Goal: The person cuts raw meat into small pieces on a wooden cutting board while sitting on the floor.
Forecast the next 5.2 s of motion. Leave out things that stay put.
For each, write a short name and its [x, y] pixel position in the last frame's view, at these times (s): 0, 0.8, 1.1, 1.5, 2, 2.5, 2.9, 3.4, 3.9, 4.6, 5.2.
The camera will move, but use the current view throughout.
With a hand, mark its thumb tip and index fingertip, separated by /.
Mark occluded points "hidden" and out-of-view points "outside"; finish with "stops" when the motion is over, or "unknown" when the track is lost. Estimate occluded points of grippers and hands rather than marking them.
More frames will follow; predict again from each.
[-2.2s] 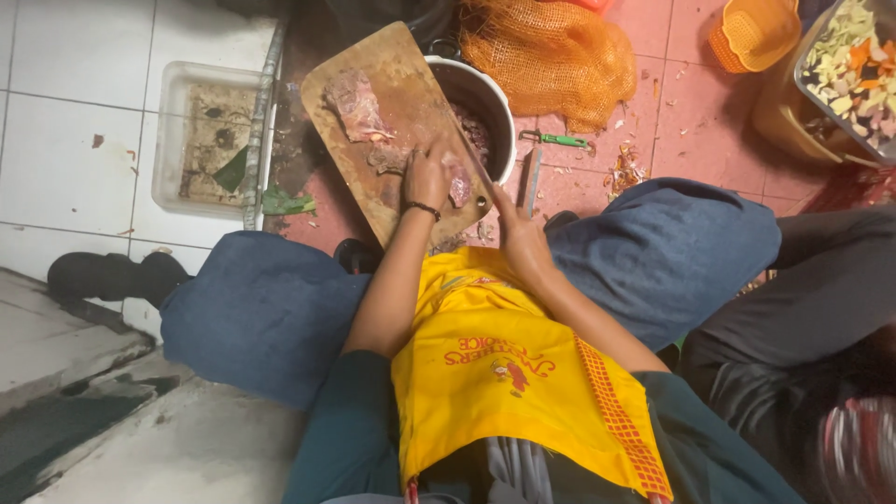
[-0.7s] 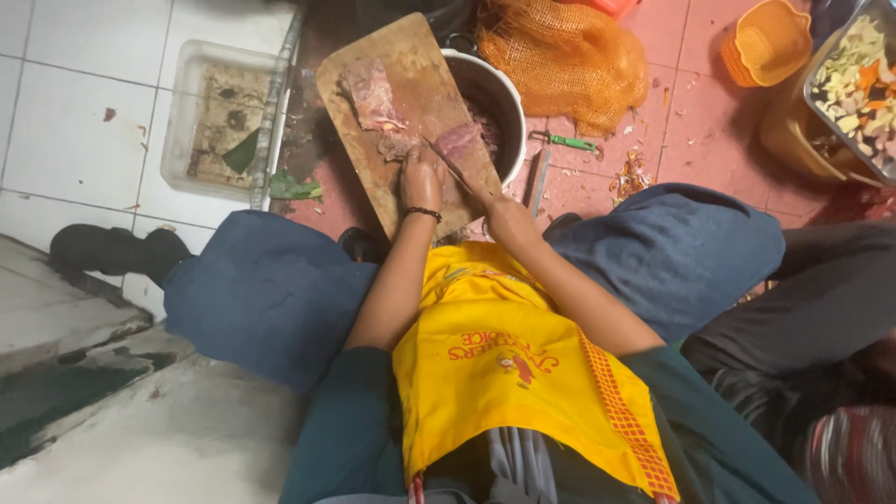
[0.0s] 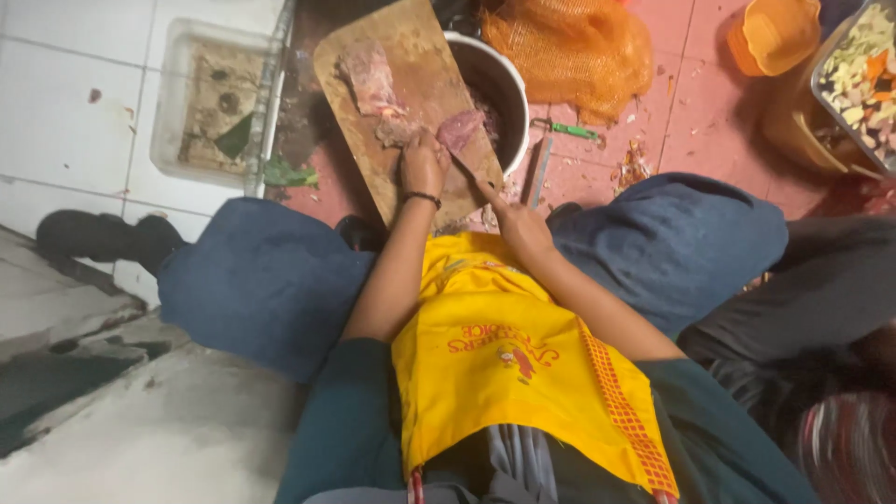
red-handled kitchen knife: [468, 172] [463, 170] [472, 170] [460, 188] [460, 186] [462, 186] [474, 173] [468, 183] [466, 179] [447, 173] [463, 182]
left hand: [440, 153]/[433, 149] [444, 178]/[437, 169] [435, 171]/[432, 161] [436, 163]/[431, 162] [432, 159]/[429, 160] [436, 163]/[430, 157] [445, 181]/[445, 167] [442, 159]/[439, 157] [441, 165]/[438, 160] [434, 162]/[435, 153] [426, 174]/[429, 166]
right hand: [501, 215]/[482, 183] [500, 211]/[479, 172] [504, 221]/[492, 184] [487, 254]/[482, 196] [495, 237]/[477, 192] [502, 232]/[482, 193] [498, 214]/[488, 182] [498, 231]/[487, 187] [503, 237]/[488, 190] [484, 216]/[464, 180] [495, 229]/[484, 190]

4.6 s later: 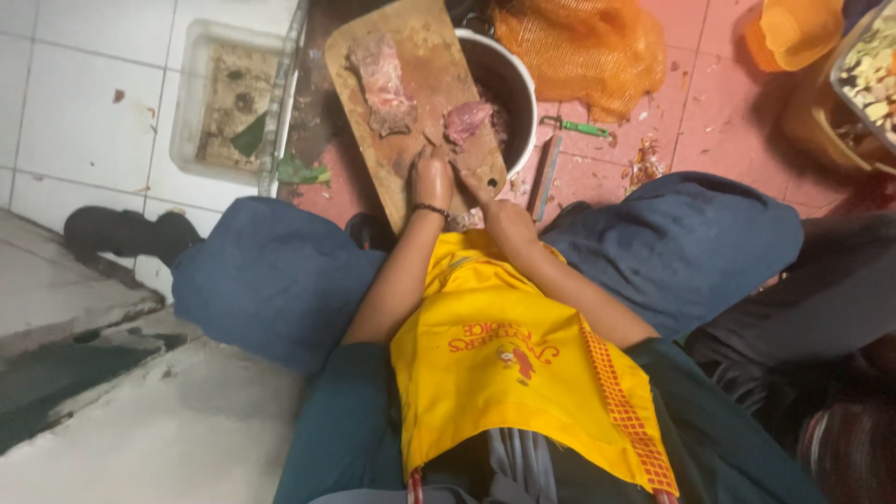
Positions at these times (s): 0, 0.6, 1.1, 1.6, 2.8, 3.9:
red-handled kitchen knife: [456, 169] [472, 178] [454, 166] [501, 163] [486, 177] [497, 153]
left hand: [444, 158]/[445, 149] [435, 171]/[438, 162] [436, 156]/[438, 157] [471, 161]/[457, 154] [462, 156]/[461, 152] [444, 91]/[446, 87]
right hand: [493, 213]/[473, 176] [504, 227]/[493, 187] [494, 213]/[472, 173] [527, 217]/[522, 179] [513, 219]/[497, 180] [524, 197]/[508, 162]

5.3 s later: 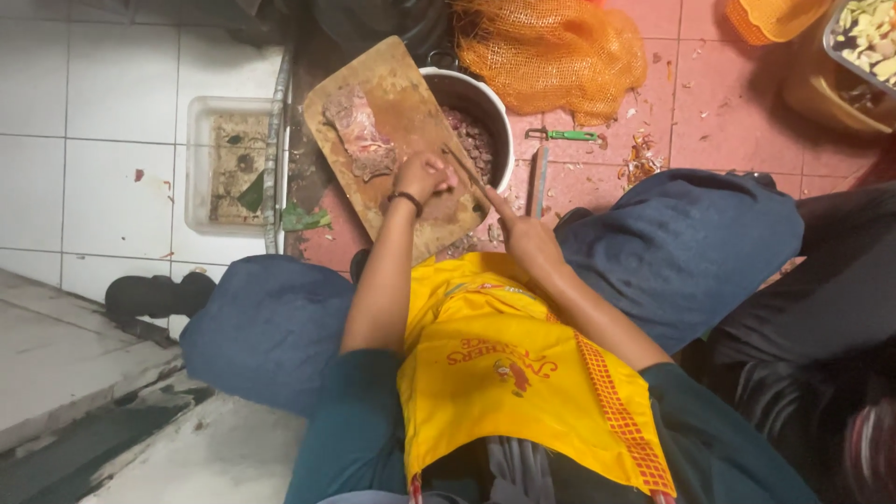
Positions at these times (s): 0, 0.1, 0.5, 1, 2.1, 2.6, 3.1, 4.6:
red-handled kitchen knife: [473, 178] [468, 187] [460, 204] [458, 203] [462, 205] [478, 185] [476, 198] [467, 195]
chunk of lean red meat: [442, 175] [432, 178] [398, 172] stops
left hand: [448, 170]/[443, 166] [441, 183]/[439, 178] [435, 182]/[435, 181] [436, 183]/[435, 182] [436, 178]/[431, 174] [445, 182]/[448, 170] [440, 185]/[435, 165] [447, 170]/[445, 171]
right hand: [505, 222]/[494, 186] [499, 233]/[487, 194] [500, 244]/[479, 207] [494, 244]/[471, 207] [502, 252]/[484, 212] [512, 231]/[496, 195] [509, 243]/[496, 207] [485, 251]/[480, 205]

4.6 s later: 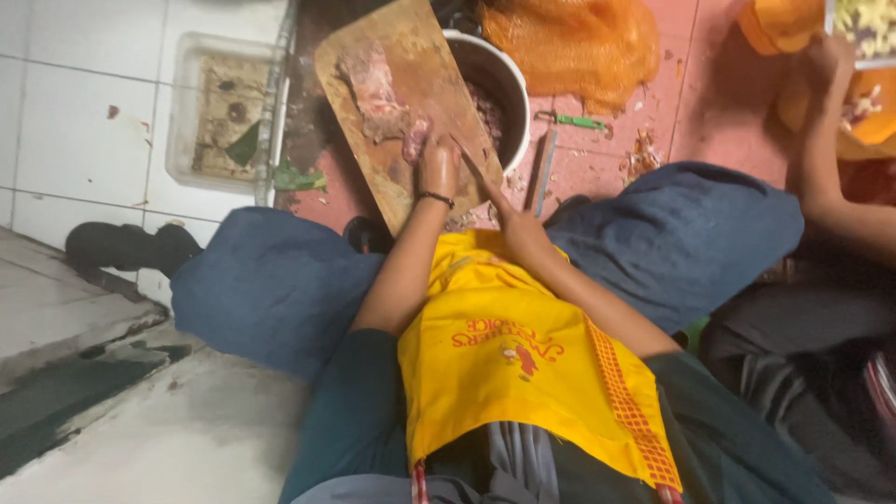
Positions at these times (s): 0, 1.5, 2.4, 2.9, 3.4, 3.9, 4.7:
red-handled kitchen knife: [479, 172] [503, 156] [495, 164] [494, 158] [490, 154] [458, 169] [488, 156]
chunk of lean red meat: [416, 139] [452, 160] [455, 156] [449, 144] [450, 156] [441, 157] [448, 150]
left hand: [455, 147]/[453, 147] [442, 163]/[434, 152] [439, 142]/[442, 139] [455, 142]/[444, 129] [446, 164]/[442, 157] [440, 158]/[434, 146] [449, 154]/[450, 145]
right hand: [491, 232]/[491, 184] [516, 188]/[523, 163] [507, 204]/[514, 169] [507, 199]/[508, 169] [506, 195]/[510, 172] [496, 223]/[481, 184] [509, 202]/[506, 167]

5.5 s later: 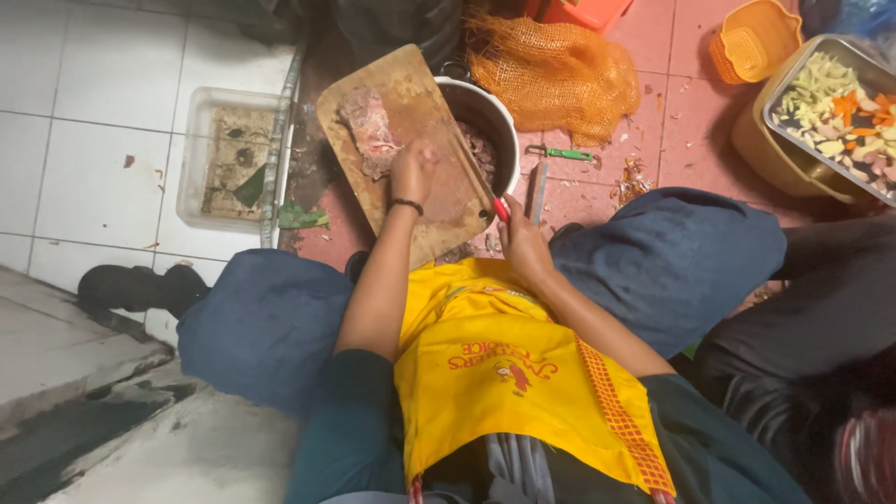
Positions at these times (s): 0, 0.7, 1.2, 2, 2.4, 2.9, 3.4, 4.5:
red-handled kitchen knife: [486, 185] [462, 201] [464, 196] [463, 184] [469, 200] [460, 179] [478, 195] [468, 201]
chunk of lean red meat: [426, 155] [450, 168] [449, 166] [446, 176] [451, 184] [451, 173] [454, 181] [451, 163]
left hand: [431, 155]/[428, 151] [438, 188]/[432, 179] [436, 184]/[432, 175] [455, 186]/[437, 169] [448, 184]/[444, 167] [443, 172]/[445, 168] [441, 180]/[441, 172] [442, 183]/[434, 172]
right hand: [500, 224]/[507, 194] [497, 234]/[494, 212] [500, 230]/[503, 221] [500, 227]/[487, 198] [499, 251]/[491, 211] [488, 230]/[475, 190] [505, 242]/[491, 201] [506, 245]/[489, 208]

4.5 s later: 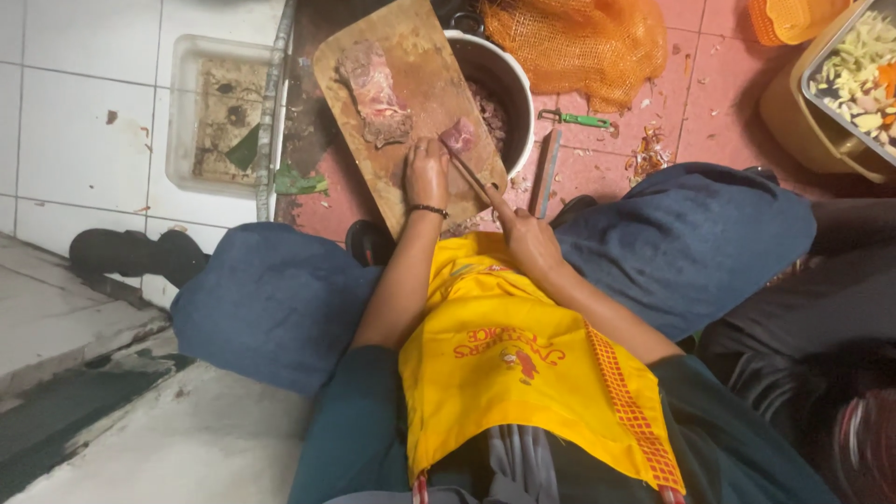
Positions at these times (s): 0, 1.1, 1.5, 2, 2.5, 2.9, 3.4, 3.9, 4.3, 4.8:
red-handled kitchen knife: [473, 178] [470, 174] [464, 168] [460, 159] [468, 159] [472, 158] [475, 166] [477, 158] [471, 160] [460, 173]
left hand: [445, 156]/[437, 144] [439, 144]/[437, 138] [433, 138]/[430, 127] [422, 155]/[425, 158] [430, 162]/[431, 168] [455, 171]/[458, 156] [423, 149]/[416, 134] [450, 162]/[448, 162] [410, 147]/[407, 138] [432, 152]/[428, 151]
right hand: [511, 226]/[495, 187] [507, 218]/[484, 180] [504, 216]/[478, 175] [503, 203]/[477, 165] [508, 208]/[483, 169] [501, 201]/[489, 170] [511, 217]/[500, 181] [514, 212]/[500, 175] [509, 215]/[496, 179] [502, 221]/[481, 183]

